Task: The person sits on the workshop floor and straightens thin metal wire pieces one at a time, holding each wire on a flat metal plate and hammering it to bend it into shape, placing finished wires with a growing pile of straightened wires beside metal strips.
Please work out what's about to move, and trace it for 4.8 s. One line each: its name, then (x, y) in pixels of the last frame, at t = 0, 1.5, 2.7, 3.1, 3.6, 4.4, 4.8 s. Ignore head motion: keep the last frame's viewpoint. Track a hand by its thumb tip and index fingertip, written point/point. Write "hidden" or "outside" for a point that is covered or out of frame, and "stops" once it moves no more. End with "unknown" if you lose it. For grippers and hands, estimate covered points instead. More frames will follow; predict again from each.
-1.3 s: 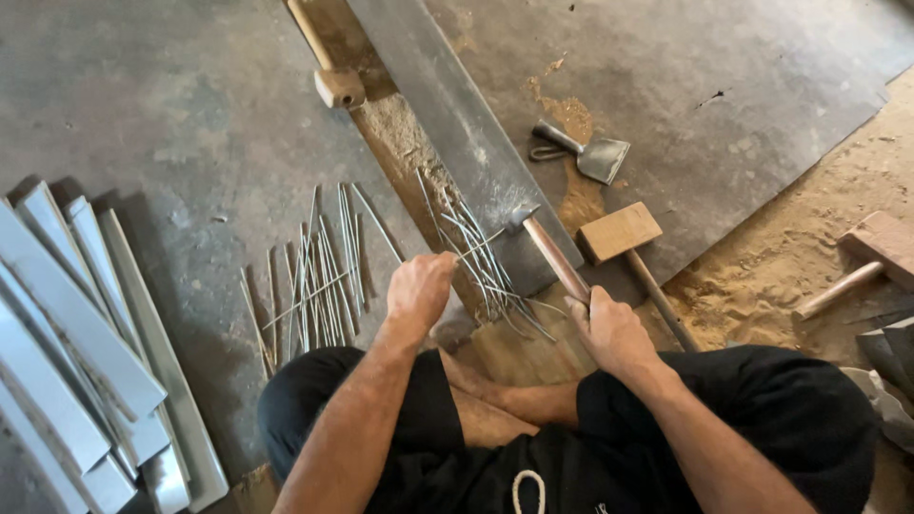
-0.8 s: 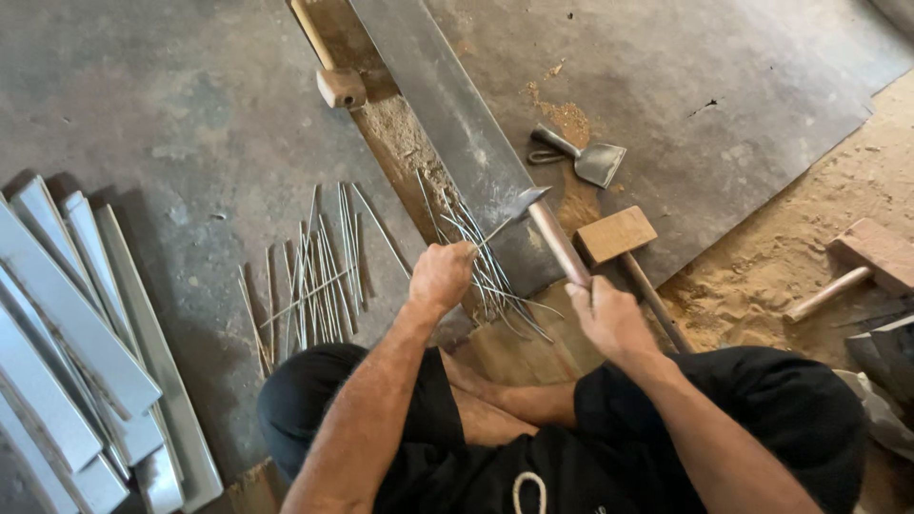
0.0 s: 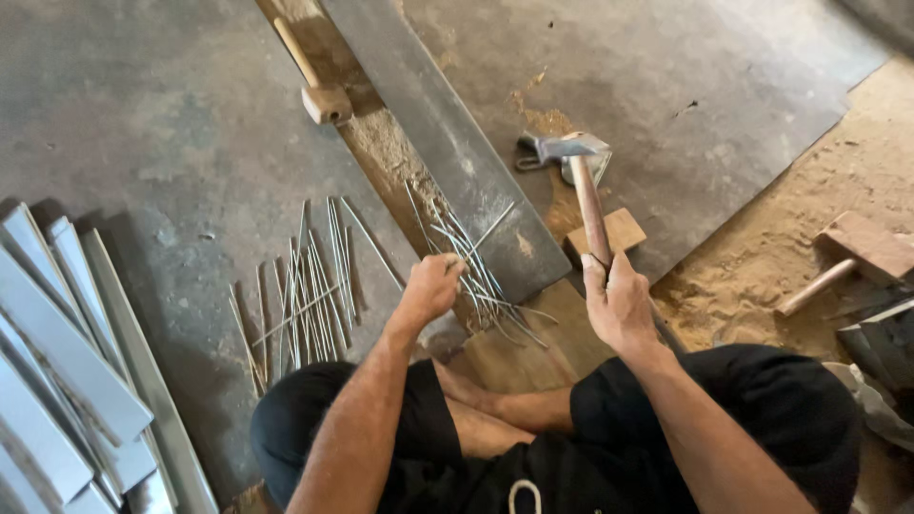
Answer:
wooden-handled metal hammer: (587, 204) (559, 276) (526, 266) (537, 232) (528, 236) (541, 177) (540, 258)
thin metal wire: (487, 234) (451, 222) (485, 229) (487, 229) (487, 229) (486, 226) (343, 276)
left hand: (462, 263)/(459, 272) (463, 209)/(468, 202) (489, 275)/(482, 281) (490, 274)/(483, 279) (486, 272)/(483, 280) (483, 274)/(486, 281) (351, 288)/(336, 292)
right hand: (587, 257)/(599, 259) (569, 322)/(578, 342) (554, 312)/(573, 319) (554, 291)/(572, 296) (547, 286)/(566, 293) (554, 235)/(572, 246) (549, 304)/(558, 313)

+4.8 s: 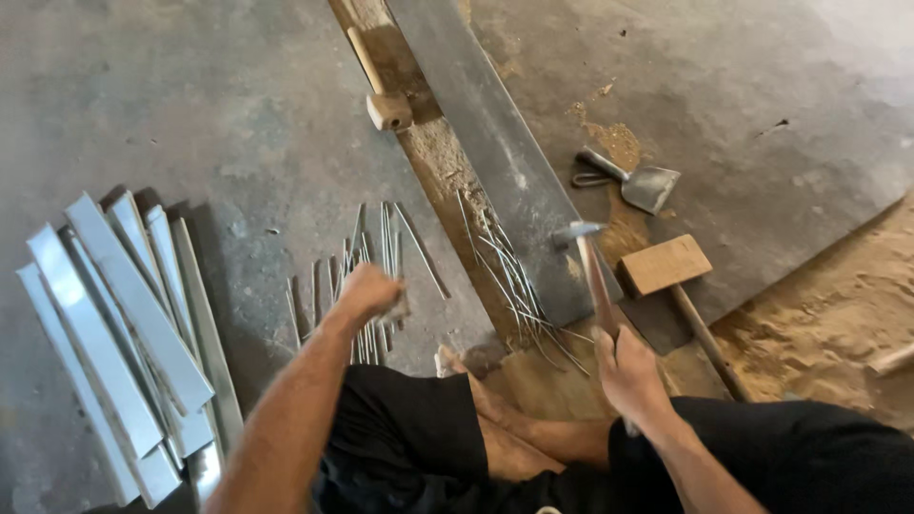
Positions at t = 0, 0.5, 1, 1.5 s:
straight thin metal wire: (421, 250) (396, 241) hidden hidden
slightly bent thin metal wire: (467, 224) (467, 224) (471, 245) (387, 267)
left hand: (401, 290)/(387, 294) (404, 269)/(402, 267) (461, 232)/(451, 233) (424, 269)/(420, 272)
right hand: (601, 329)/(609, 339) (596, 347)/(606, 353) (598, 350)/(608, 355) (596, 339)/(610, 350)

